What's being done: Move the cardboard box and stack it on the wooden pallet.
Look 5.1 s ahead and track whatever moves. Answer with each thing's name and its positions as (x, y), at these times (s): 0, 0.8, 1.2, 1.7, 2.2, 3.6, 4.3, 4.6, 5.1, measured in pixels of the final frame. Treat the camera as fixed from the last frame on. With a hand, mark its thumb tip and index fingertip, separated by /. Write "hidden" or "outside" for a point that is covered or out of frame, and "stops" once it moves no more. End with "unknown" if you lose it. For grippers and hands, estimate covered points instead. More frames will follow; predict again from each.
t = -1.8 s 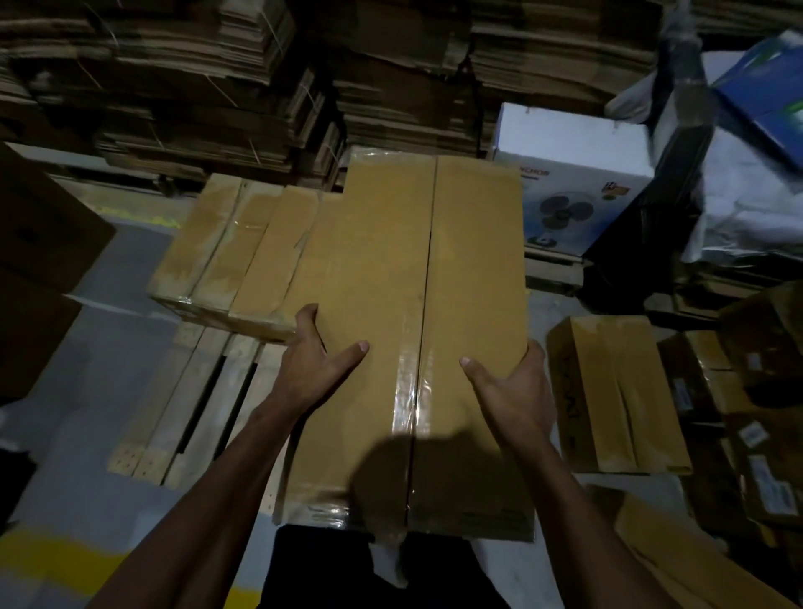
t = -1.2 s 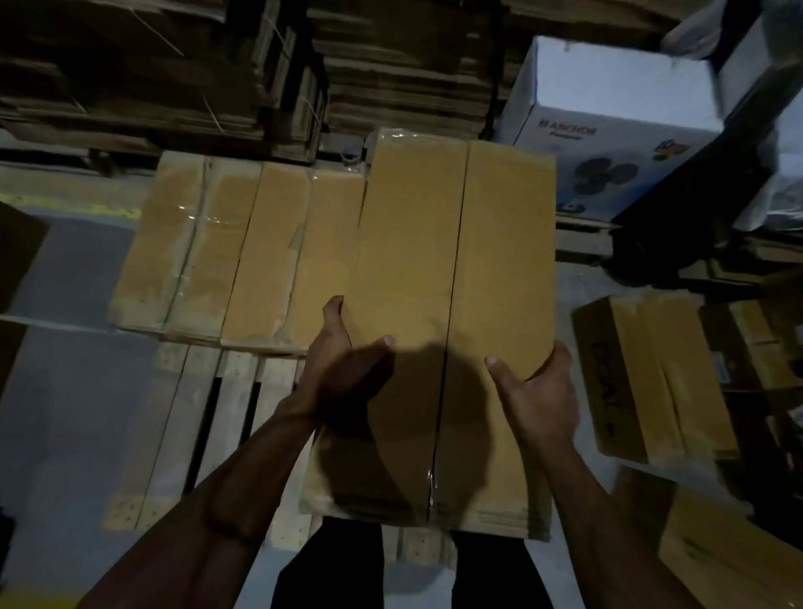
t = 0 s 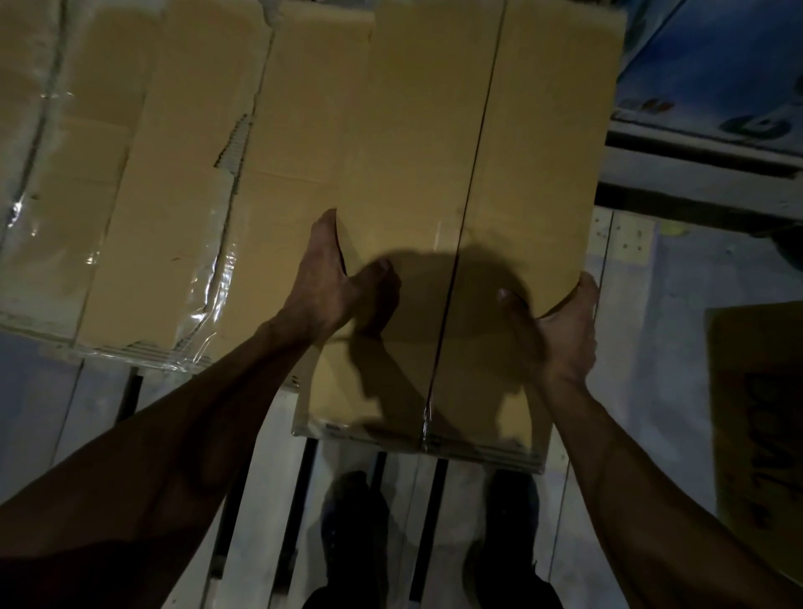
brown cardboard box with dark center seam: (464, 220) (455, 219) (447, 236) (445, 244) (439, 278) (449, 303) stops
left hand: (392, 261)/(356, 214) (325, 418)/(320, 330) (322, 413)/(316, 338) (296, 420)/(304, 360) (294, 413)/(315, 357) unknown
right hand: (499, 289)/(573, 270) (444, 397)/(520, 342) (447, 434)/(499, 363) (457, 436)/(500, 353) (472, 434)/(498, 351) unknown

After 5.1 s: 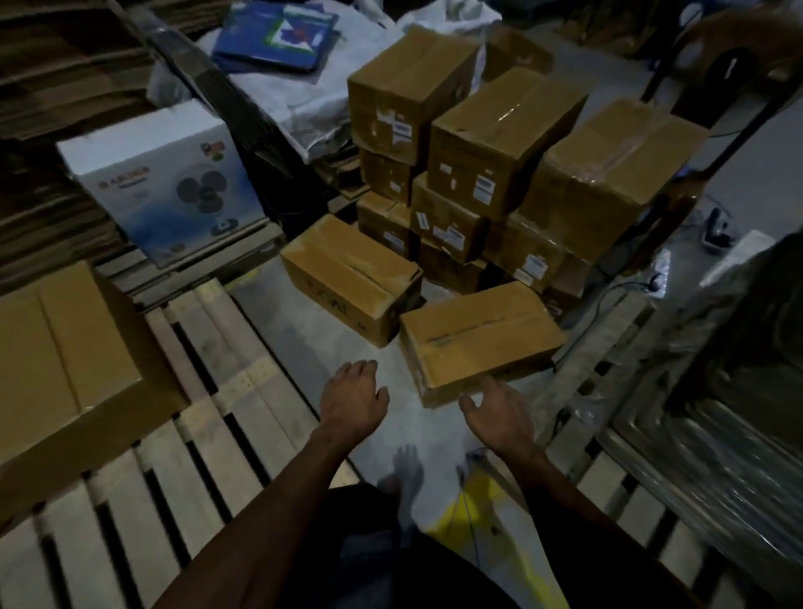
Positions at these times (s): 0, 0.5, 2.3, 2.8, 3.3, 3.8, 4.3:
cardboard box with pink sticker: (615, 173) (615, 173) (622, 157) (598, 182) (548, 221) (515, 216) (506, 267)
left hand: (384, 383)/(370, 357) (440, 266)/(434, 258) (599, 141)/(572, 135) (566, 174)/(549, 159) (503, 200)/(494, 186) (459, 201)/(448, 182) (454, 274)/(426, 252)
right hand: (462, 396)/(477, 378) (499, 287)/(522, 286) (645, 160)/(685, 165) unknown

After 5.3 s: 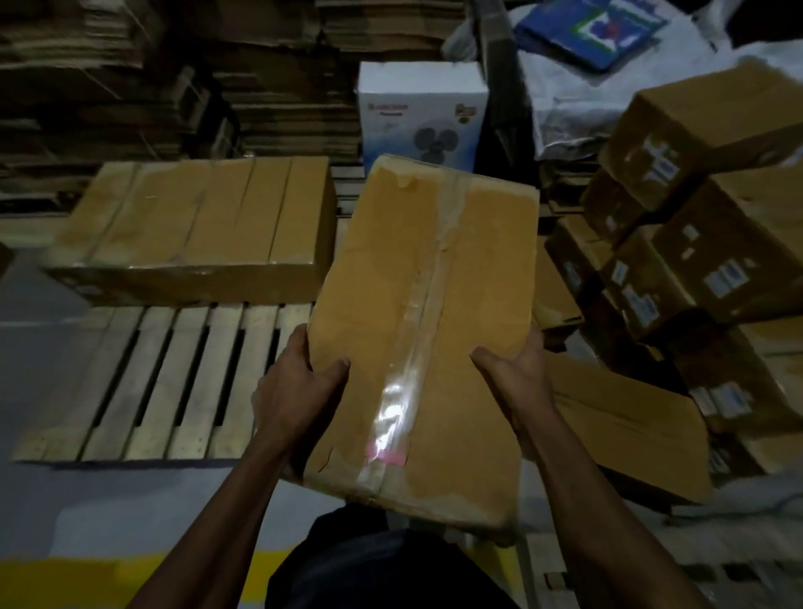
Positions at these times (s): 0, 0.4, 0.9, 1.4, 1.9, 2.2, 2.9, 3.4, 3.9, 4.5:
cardboard box with pink sticker: (424, 333) (375, 283) (365, 234) (377, 197) (368, 221) (369, 228) (366, 224) (363, 219) stops
left hand: (350, 355)/(326, 335) (289, 285)/(268, 273) (307, 220)/(284, 213) (340, 171)/(319, 174) (338, 213)/(321, 214) (340, 225)/(325, 227) (341, 236)/(318, 226) (327, 273)/(310, 246) (320, 271)/(311, 247) (311, 271)/(312, 254)
right hand: (468, 346)/(515, 320) (398, 272)/(441, 261) (396, 208)/(426, 193) (403, 170)/(428, 161) (386, 201)/(407, 197) (391, 220)/(408, 207) (381, 222)/(401, 212) (375, 265)/(390, 245) (390, 280)/(388, 251) (393, 273)/(386, 245)

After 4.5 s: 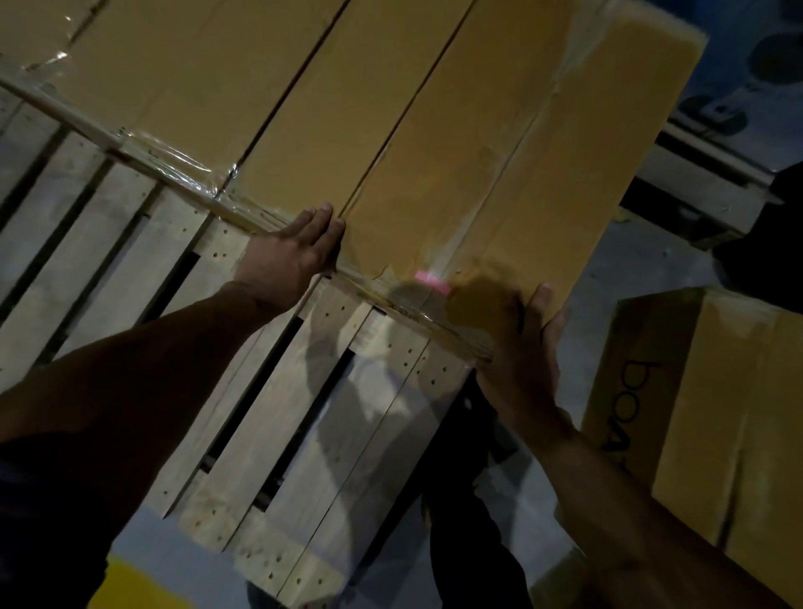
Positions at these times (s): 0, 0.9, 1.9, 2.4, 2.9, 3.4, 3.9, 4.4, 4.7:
left hand: (309, 263)/(329, 221) (316, 261)/(331, 224) (334, 346)/(337, 313) outside unknown
right hand: (483, 363)/(512, 294) (460, 348)/(515, 288) (472, 397)/(503, 357) outside unknown

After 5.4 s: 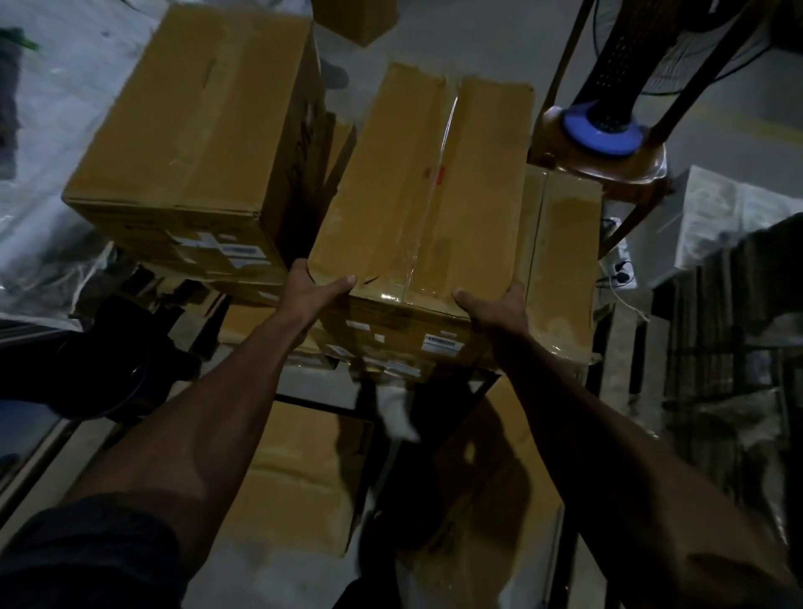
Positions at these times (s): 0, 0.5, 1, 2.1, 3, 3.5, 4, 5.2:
cardboard box with red mark on tape: (429, 207) (406, 275) (408, 278) (401, 400) outside outside hidden hidden
left hand: (353, 276)/(323, 265) (321, 415)/(285, 397) (360, 334)/(314, 281) (368, 520)/(293, 438) unknown

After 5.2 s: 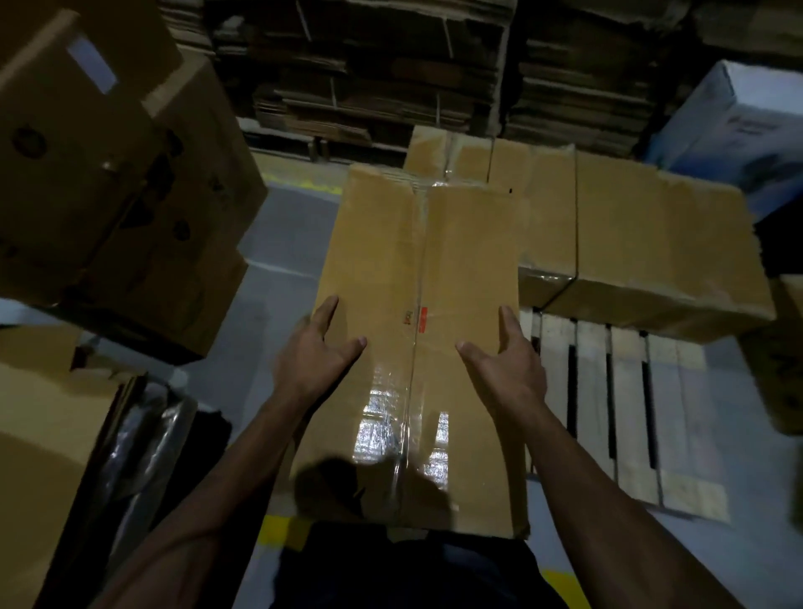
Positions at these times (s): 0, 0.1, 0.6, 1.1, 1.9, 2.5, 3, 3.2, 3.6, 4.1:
left hand: (366, 337)/(332, 295) (367, 332)/(335, 292) (380, 340)/(356, 312) (382, 340)/(363, 319) (385, 340)/(367, 321) (386, 345)/(368, 319) (367, 420)/(351, 380) (363, 433)/(348, 388) (346, 418)/(343, 386) (343, 420)/(343, 387)
right hand: (460, 338)/(510, 303) (460, 336)/(509, 305) (449, 342)/(484, 320) (440, 345)/(468, 326) (436, 347)/(462, 330) (437, 350)/(460, 333) (421, 423)/(444, 400) (419, 446)/(442, 412) (424, 439)/(439, 411) (424, 440)/(438, 411)

